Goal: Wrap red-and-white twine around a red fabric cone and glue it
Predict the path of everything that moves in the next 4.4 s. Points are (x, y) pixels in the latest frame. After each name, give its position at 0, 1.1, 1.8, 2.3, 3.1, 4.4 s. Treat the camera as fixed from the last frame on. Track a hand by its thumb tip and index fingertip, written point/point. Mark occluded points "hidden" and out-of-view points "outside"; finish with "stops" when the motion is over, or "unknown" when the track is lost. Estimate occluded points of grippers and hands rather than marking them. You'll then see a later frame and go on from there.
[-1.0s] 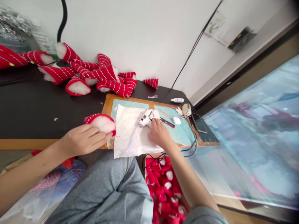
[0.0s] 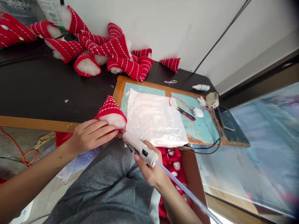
twine-wrapped red fabric cone: (111, 114) (110, 114) (108, 112) (110, 112) (109, 113) (89, 112)
white hot glue gun: (140, 149) (167, 109) (169, 114) stops
left hand: (111, 131)/(116, 132) (112, 127)/(115, 130) (111, 127)/(114, 130) (111, 127)/(115, 129) (110, 127)/(115, 130) (65, 81)/(62, 77)
right hand: (134, 154)/(139, 158) (170, 115)/(171, 110) (124, 133)/(122, 133) (123, 128)/(118, 130) (125, 128)/(121, 127) (153, 134)/(143, 149)

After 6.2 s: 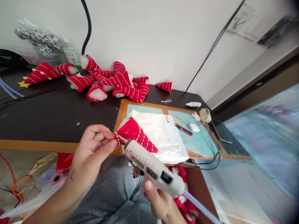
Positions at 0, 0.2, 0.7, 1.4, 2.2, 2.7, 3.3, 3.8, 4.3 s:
twine-wrapped red fabric cone: (134, 134) (133, 135) (132, 135) (133, 136) (133, 137) (133, 138) (122, 135) (128, 132) (123, 136)
white hot glue gun: hidden (150, 166) (149, 168) (148, 167) (146, 171) (145, 176) (171, 135) (169, 127) (171, 127)
left hand: (115, 138)/(108, 133) (114, 140)/(107, 132) (115, 138)/(106, 130) (114, 138)/(106, 130) (113, 139)/(106, 132) (114, 137)/(107, 130) (110, 124)/(100, 120) (116, 135)/(112, 134) (114, 127)/(108, 127)

